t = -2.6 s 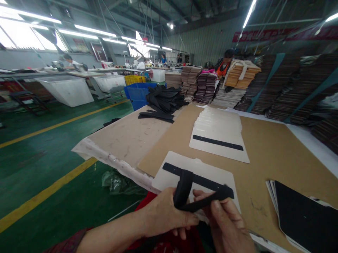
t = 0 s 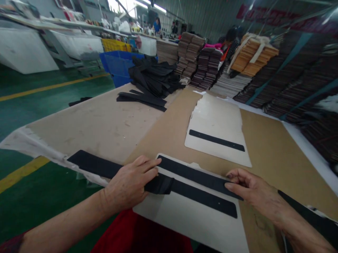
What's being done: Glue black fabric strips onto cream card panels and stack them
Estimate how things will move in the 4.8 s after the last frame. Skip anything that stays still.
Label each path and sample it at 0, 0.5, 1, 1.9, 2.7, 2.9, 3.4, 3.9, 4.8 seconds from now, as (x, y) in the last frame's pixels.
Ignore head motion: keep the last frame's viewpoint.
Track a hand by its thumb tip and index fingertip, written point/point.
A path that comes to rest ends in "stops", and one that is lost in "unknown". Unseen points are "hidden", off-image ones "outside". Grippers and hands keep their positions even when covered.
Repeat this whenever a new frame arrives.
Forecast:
bundle of black fabric strips: (117, 172) (116, 171) (117, 169) (117, 170) (122, 172) (125, 172) (127, 175) stops
black fabric strip: (196, 176) (200, 173) (203, 171) (196, 174) (199, 184) stops
left hand: (144, 183)/(157, 176) (146, 177)/(158, 174) (146, 177)/(158, 173) (152, 180)/(172, 169) (153, 176)/(172, 166) (156, 176)/(173, 166) (157, 176)/(173, 166) (155, 178)/(173, 166) (153, 176)/(172, 164)
right hand: (226, 184)/(227, 181) (227, 178)/(230, 181) (230, 181)/(233, 185) (231, 192)/(204, 167) (257, 208)/(241, 192) (215, 186)/(215, 170) (189, 181)/(190, 168) (239, 183)/(243, 189) (209, 195)/(213, 174)

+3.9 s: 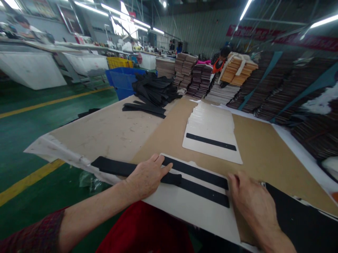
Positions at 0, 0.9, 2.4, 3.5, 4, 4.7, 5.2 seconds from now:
bundle of black fabric strips: (132, 171) (131, 170) (132, 170) (112, 176) (132, 162) (154, 145) (117, 184)
black fabric strip: (194, 172) (194, 172) (194, 172) (193, 172) (321, 217) (286, 198) (286, 198)
cream card panel: (191, 193) (191, 193) (191, 193) (202, 201) outside outside outside
cream card panel: (211, 143) (211, 143) (211, 143) (211, 143) (211, 143) (212, 142) (196, 173)
left hand: (157, 173)/(172, 163) (155, 172)/(172, 162) (154, 173)/(171, 163) (140, 182)/(156, 171) unknown
right hand: (229, 175)/(233, 181) (204, 187)/(208, 169) (244, 188)/(236, 183) (224, 179)/(226, 169) outside (236, 162)/(237, 155) (220, 212)/(223, 195)

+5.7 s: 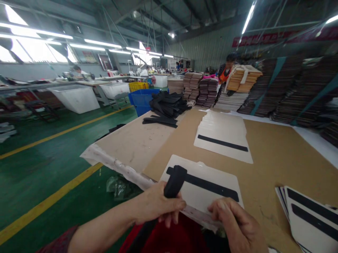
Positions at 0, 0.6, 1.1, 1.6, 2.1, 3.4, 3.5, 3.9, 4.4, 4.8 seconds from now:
bundle of black fabric strips: (172, 188) (182, 185) (164, 204) (145, 171) (146, 172) (143, 168) stops
black fabric strip: hidden (191, 182) (218, 208) (191, 160) (186, 162) (198, 160) stops
left hand: (187, 205)/(177, 214) (205, 200)/(194, 211) (167, 232)/(170, 226) (166, 174)/(173, 171) (166, 178)/(173, 171) (162, 174)/(173, 170) stops

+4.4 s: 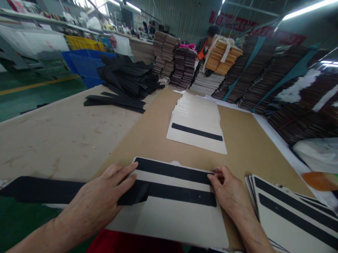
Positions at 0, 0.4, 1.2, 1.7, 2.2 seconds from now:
bundle of black fabric strips: (73, 193) (74, 192) (93, 187) (74, 198) (115, 190)
black fabric strip: (174, 171) (173, 173) (174, 178) (175, 185) (175, 185)
left hand: (117, 191)/(137, 178) (119, 191)/(137, 179) (133, 182)/(152, 166) (122, 189)/(138, 176) (158, 195)/(167, 178)
right hand: (212, 174)/(213, 174) (211, 175)/(212, 179) (210, 189)/(191, 172) (228, 192)/(219, 180) (190, 190)/(194, 170)

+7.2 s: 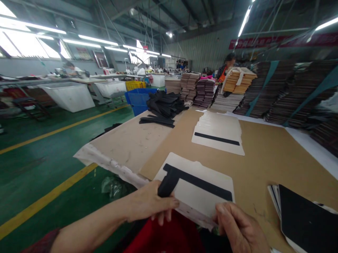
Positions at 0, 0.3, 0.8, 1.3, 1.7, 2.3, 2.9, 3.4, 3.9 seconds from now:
bundle of black fabric strips: (167, 186) (188, 190) (184, 186) (152, 188) (144, 167) (144, 167) (145, 167) (145, 165) (144, 163)
black fabric strip: hidden hidden (197, 186) (256, 178) (201, 173) (194, 171) (195, 171) (197, 167) (198, 169)
left hand: (181, 203)/(171, 214) (206, 212)/(196, 218) (207, 205)/(198, 211) (160, 201)/(157, 199) (166, 173)/(172, 167) (166, 173)/(170, 169) (166, 174)/(169, 170) (164, 173)/(169, 170) (164, 168)/(168, 170)
right hand: (217, 205)/(222, 228) (199, 190)/(199, 172) (197, 197)/(193, 199) (241, 154)/(242, 159) (180, 154)/(181, 157) (174, 157)/(175, 159) (175, 157)/(174, 159) (216, 174)/(215, 173) (227, 178)/(230, 179)

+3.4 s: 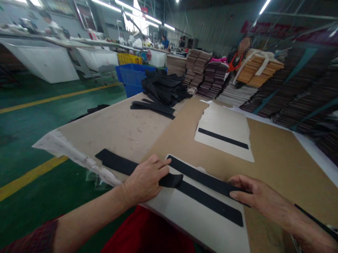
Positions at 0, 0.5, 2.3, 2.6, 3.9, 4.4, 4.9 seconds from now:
bundle of black fabric strips: (135, 169) (133, 167) (141, 166) (146, 164) hidden hidden (171, 140)
black fabric strip: (203, 179) (203, 179) (200, 176) (200, 176) (333, 220) outside outside
cream card panel: (200, 202) (200, 202) (200, 202) (200, 202) outside outside outside
left hand: (159, 181)/(166, 177) (160, 175)/(165, 176) (165, 177)/(184, 167) (174, 175)/(187, 169) unknown
right hand: (230, 193)/(226, 188) (240, 195)/(240, 194) (241, 201)/(219, 178) (233, 199)/(207, 177) outside outside (243, 155)/(242, 156)

